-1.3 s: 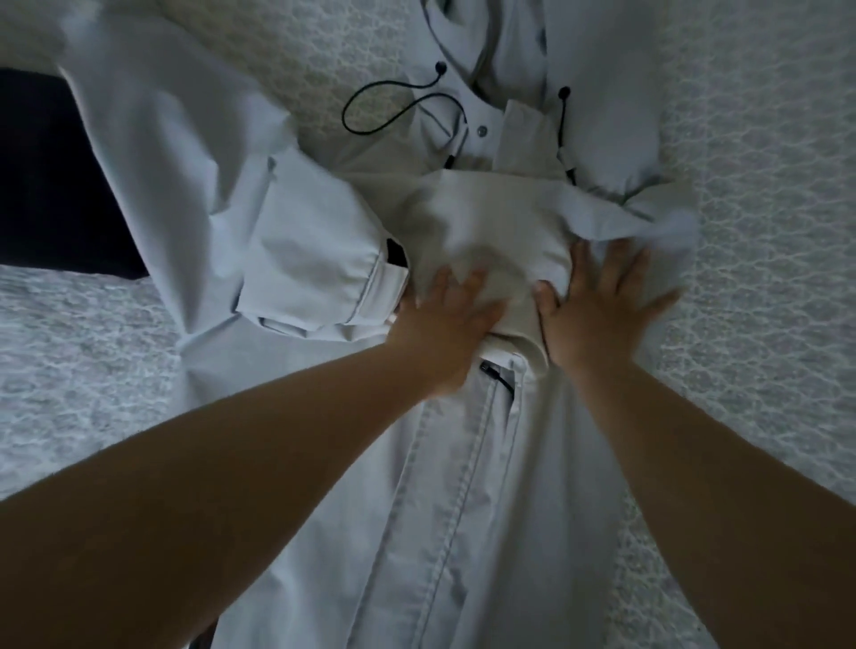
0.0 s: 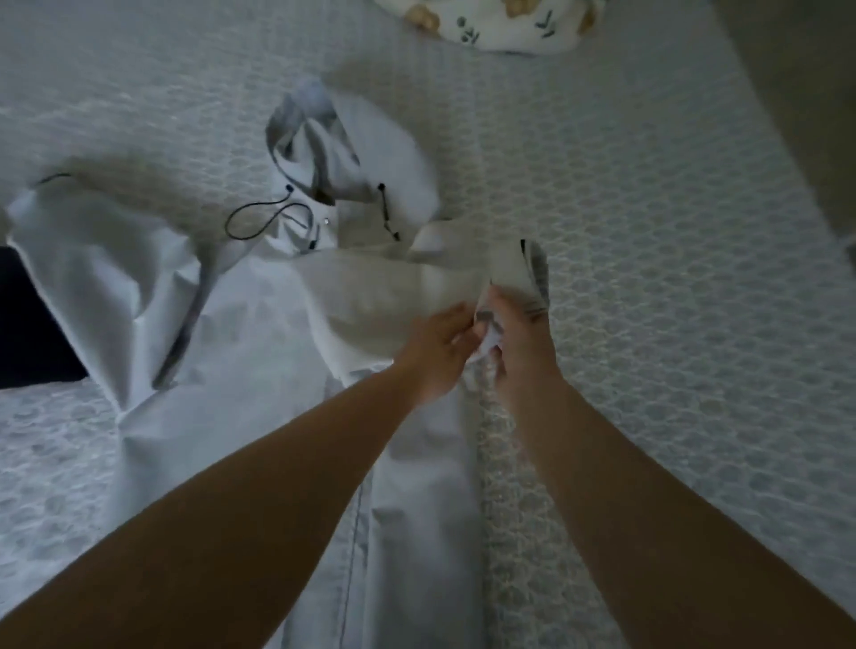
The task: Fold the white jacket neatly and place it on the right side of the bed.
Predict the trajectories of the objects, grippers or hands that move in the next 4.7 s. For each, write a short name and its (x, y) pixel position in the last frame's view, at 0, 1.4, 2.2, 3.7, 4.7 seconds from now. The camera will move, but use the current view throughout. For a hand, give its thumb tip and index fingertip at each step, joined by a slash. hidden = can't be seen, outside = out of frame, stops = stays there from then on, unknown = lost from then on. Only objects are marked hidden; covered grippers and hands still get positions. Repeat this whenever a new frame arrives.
white hooded jacket: (361, 375) (341, 354) (348, 383) (331, 434) (329, 406)
left hand: (481, 324)/(492, 318) (358, 309)/(347, 264) (383, 318)/(377, 282) (271, 549)/(249, 490) (158, 310)/(154, 312)
right hand: (487, 291)/(491, 288) (397, 326)/(396, 318) (396, 327)/(403, 293) (271, 496)/(276, 486) (231, 389)/(233, 361)

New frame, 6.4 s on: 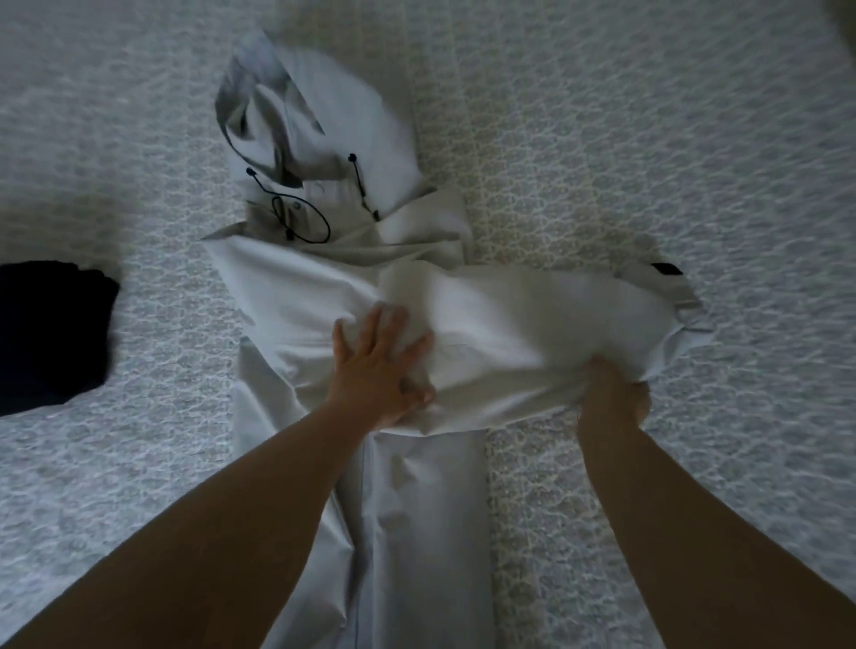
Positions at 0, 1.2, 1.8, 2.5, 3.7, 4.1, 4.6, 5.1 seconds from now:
white hooded jacket: (374, 408) (369, 414) (328, 417) (349, 409) (330, 397) (347, 401) (366, 374) (341, 403)
left hand: (431, 386)/(429, 327) (437, 282)/(441, 280) (230, 351)/(224, 356) (303, 355)/(302, 339) (298, 324)/(300, 290) (301, 323)/(294, 291) (350, 317)/(302, 255) (264, 402)/(231, 392)
right hand: (587, 360)/(610, 371) (519, 364)/(510, 291) (354, 391)/(381, 370) (461, 299)/(474, 293) (337, 276)/(330, 288) (373, 291)/(382, 276) (356, 293)/(373, 256) (321, 401)/(331, 361)

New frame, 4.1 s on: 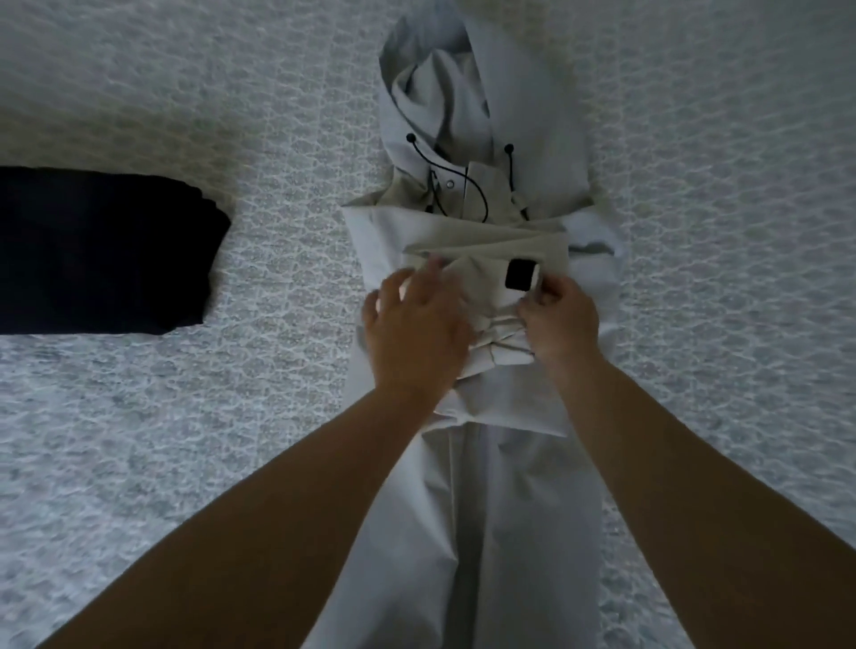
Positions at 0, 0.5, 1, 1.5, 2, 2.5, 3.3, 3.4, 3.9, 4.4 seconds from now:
white hooded jacket: (479, 401) (482, 375) (466, 401) (461, 428) (451, 435) (446, 470) (450, 490) (449, 495) (448, 482) (446, 425)
left hand: (460, 310)/(451, 275) (478, 312)/(434, 236) (376, 381)/(336, 362) (304, 443)/(312, 451) (327, 462)/(314, 442) (286, 640)/(266, 613) outside outside (315, 616)/(290, 555) (413, 326)/(374, 292)
right hand: (526, 293)/(532, 279) (492, 289)/(510, 254) (452, 395)/(473, 356) (370, 458)/(387, 448) (359, 484)/(389, 481) outside outside outside (419, 596)/(408, 589) (512, 356)/(538, 341)

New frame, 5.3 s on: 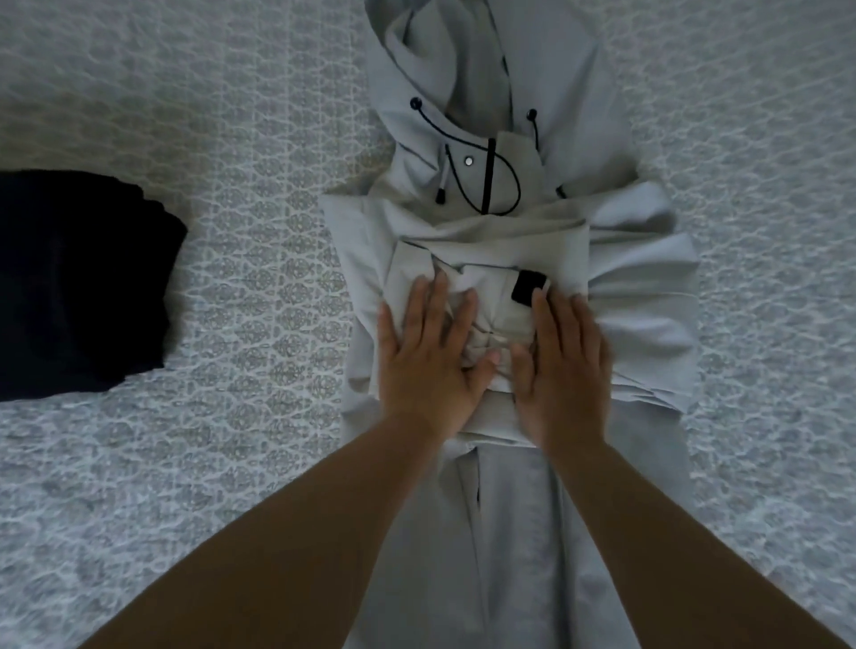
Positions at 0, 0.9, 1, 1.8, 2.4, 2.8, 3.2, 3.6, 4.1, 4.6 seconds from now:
white hooded jacket: (508, 408) (517, 485) (515, 495) (528, 548) (526, 532) (544, 537) (557, 539) (538, 444) (525, 398) (518, 390)
left hand: (494, 348)/(467, 284) outside/(399, 608) outside/(388, 628) outside outside outside outside (386, 500)/(377, 487) (502, 606)/(476, 519) (478, 562)/(467, 489)
right hand: (520, 339)/(541, 292) outside/(586, 601) outside/(593, 614) outside outside outside outside (646, 520)/(637, 499) (631, 456)/(626, 451) (587, 534)/(584, 468)

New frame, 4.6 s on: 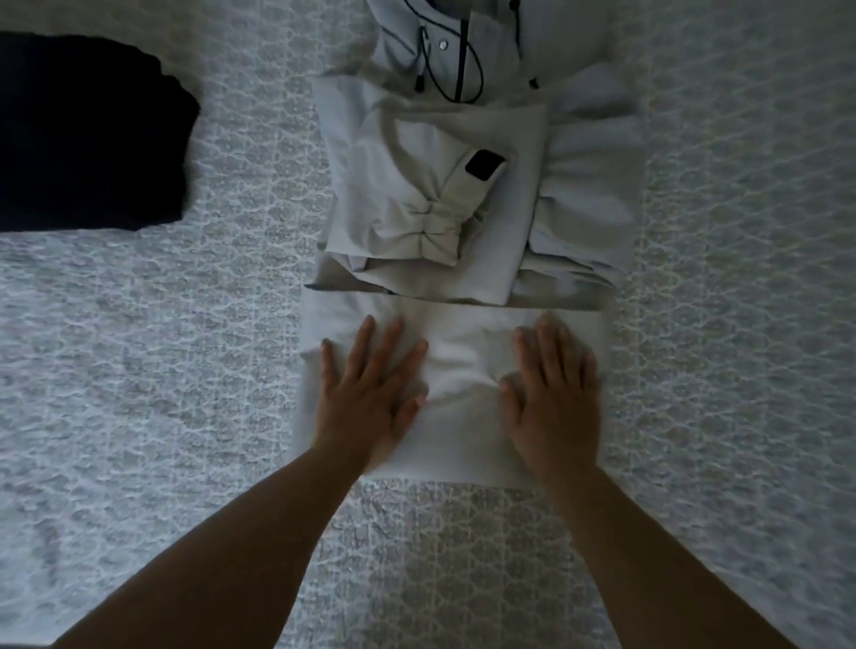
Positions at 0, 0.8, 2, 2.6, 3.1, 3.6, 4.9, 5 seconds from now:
white hooded jacket: (468, 261) (465, 274) (486, 375) (478, 359) (478, 342) (495, 345) (465, 348) (466, 337)
left hand: (420, 392)/(420, 341) (356, 478)/(382, 401) (315, 339)/(322, 339) (309, 333)/(316, 351) (336, 299)/(337, 327) (345, 297)/(349, 319) (385, 140)/(368, 170) (383, 125)/(379, 144)
right hand: (509, 377)/(521, 335) (520, 471)/(518, 394) (632, 380)/(630, 368) (611, 343)/(610, 349) (597, 334)/(612, 337) (636, 338)/(631, 347) (461, 189)/(452, 182) (441, 170)/(435, 180)

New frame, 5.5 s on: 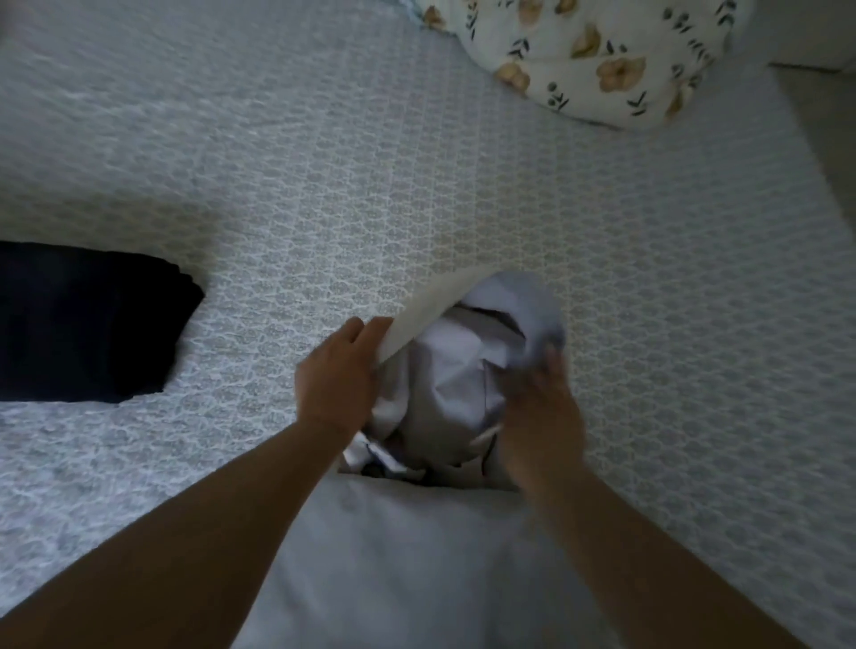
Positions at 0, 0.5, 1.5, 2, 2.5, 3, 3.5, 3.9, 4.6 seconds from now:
white hooded jacket: (435, 508) (430, 524) (438, 532) (443, 532) (442, 624) (428, 641) (434, 605) (438, 646) outside
left hand: (374, 358)/(389, 324) (376, 431)/(387, 369) (449, 373)/(436, 357) (472, 347)/(458, 339) (473, 582)/(460, 580) outside/(342, 588) outside/(433, 590) outside (266, 585)/(235, 552)
right hand: (497, 394)/(493, 357) (548, 471)/(538, 458) (497, 465)/(489, 445) (456, 461)/(457, 418) (498, 562)/(484, 512) outside outside/(442, 629) outside outside

